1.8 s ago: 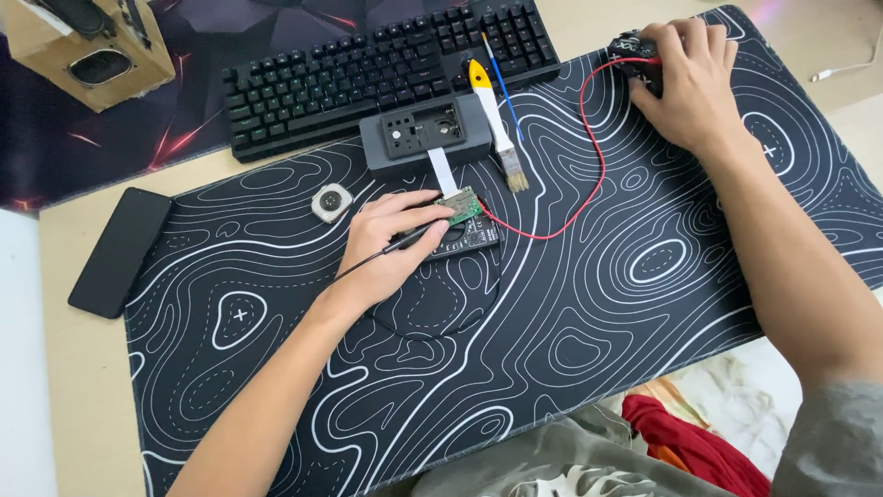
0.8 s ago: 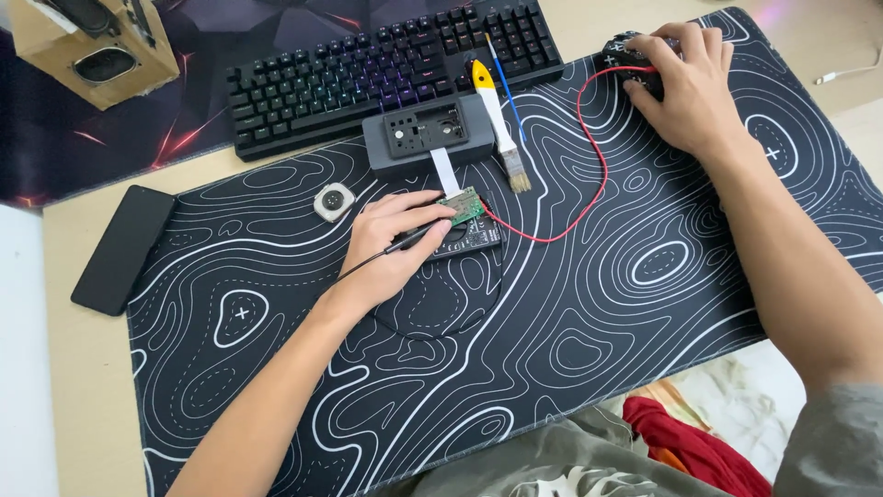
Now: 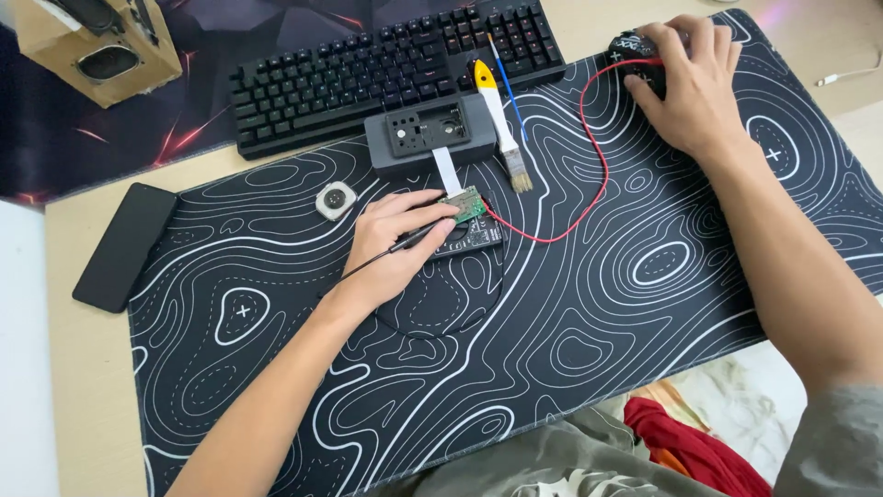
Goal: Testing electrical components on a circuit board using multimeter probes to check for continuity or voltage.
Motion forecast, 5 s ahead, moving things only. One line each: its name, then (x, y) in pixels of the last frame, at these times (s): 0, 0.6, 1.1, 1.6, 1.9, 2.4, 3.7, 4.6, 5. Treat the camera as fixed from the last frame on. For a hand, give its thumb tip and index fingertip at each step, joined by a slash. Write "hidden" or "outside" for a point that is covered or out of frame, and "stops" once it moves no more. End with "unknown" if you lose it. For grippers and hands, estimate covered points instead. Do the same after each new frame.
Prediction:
red multimeter probe: (657, 62) (585, 159) (523, 185) (518, 194) stops
right hand: (630, 79)/(646, 30) (563, 148)/(557, 180) (508, 193)/(491, 182) (497, 203)/(479, 195) stops

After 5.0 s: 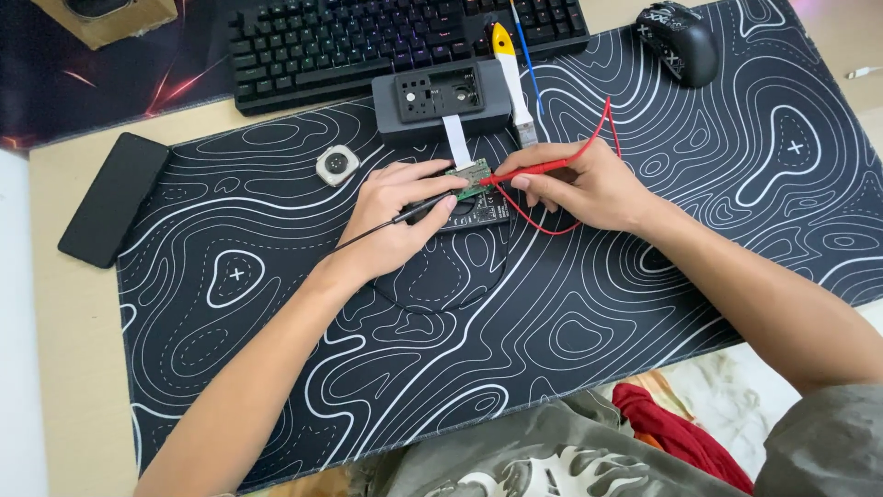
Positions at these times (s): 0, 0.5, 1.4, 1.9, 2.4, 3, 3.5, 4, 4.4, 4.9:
red multimeter probe: (531, 170) (535, 165) (559, 22) (509, 138) (508, 141) (508, 138) (501, 140) (505, 136) (507, 142) (510, 146)
right hand: (517, 176)/(499, 168) (522, 173)/(504, 167) (565, 17)/(562, 22) (490, 142)/(486, 147) (489, 144)/(488, 151) (485, 141)/(485, 149) (484, 142)/(481, 151) (489, 138)/(490, 148) (483, 151)/(487, 149) (476, 159)/(484, 155)

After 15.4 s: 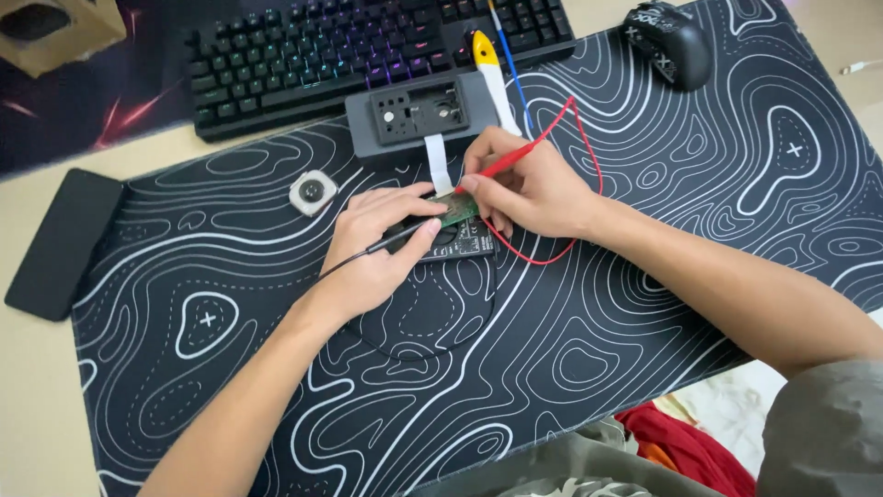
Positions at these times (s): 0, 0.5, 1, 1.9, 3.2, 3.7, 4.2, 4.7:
red multimeter probe: (498, 166) (504, 161) (506, 161) (510, 180) (494, 174) (487, 173) stops
black multimeter probe: (396, 237) (397, 238) (397, 238) (395, 237) (393, 238) (372, 227) (380, 230) (386, 231)
left hand: (432, 223)/(442, 214) (434, 225)/(441, 212) (434, 225)/(441, 215) (433, 226)/(439, 212) (432, 228)/(437, 214) (417, 217)/(424, 204) (421, 215)/(429, 206) (428, 222)/(435, 209)
right hand: (470, 180)/(465, 179) (470, 172)/(478, 174) (472, 172)/(479, 173) (474, 189)/(480, 184) (455, 190)/(466, 188) (459, 184)/(467, 191) (465, 179)/(469, 183) (466, 182)/(466, 182)

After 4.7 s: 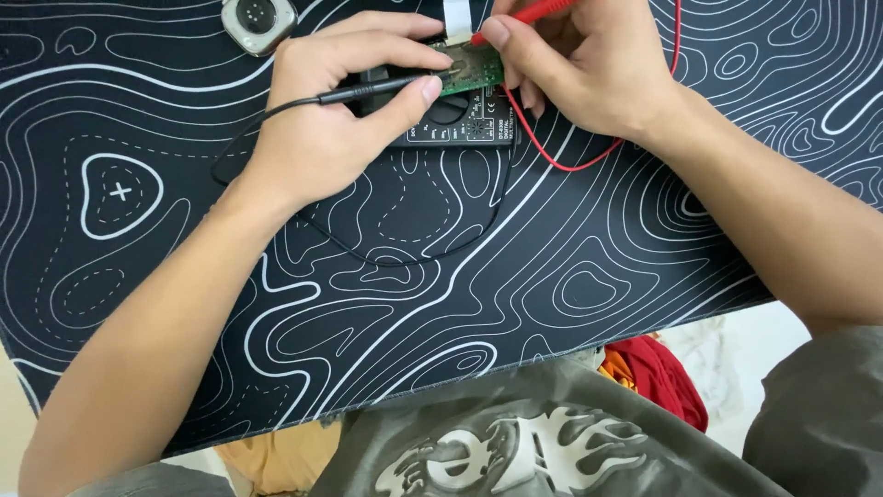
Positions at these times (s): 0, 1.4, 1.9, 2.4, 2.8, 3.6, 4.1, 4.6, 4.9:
red multimeter probe: (527, 15) (537, 19) (567, 31) (565, 31) (557, 30) (533, 4) (544, 4) (546, 9) (552, 7)
left hand: (433, 82)/(446, 62) (434, 83)/(440, 67) (427, 84)/(436, 76) (437, 83)/(445, 63) (437, 82)/(445, 62) (440, 82)/(451, 60) (440, 83)/(451, 60) (442, 81)/(455, 55) (441, 78)/(458, 57)
right hand: (495, 25)/(493, 25) (502, 30)/(508, 25) (507, 37)/(515, 41) (502, 38)/(510, 39) (498, 33)/(507, 35) (508, 3)/(517, 18) (495, 12)/(501, 24) (485, 24)/(492, 18) (486, 23)/(482, 3)

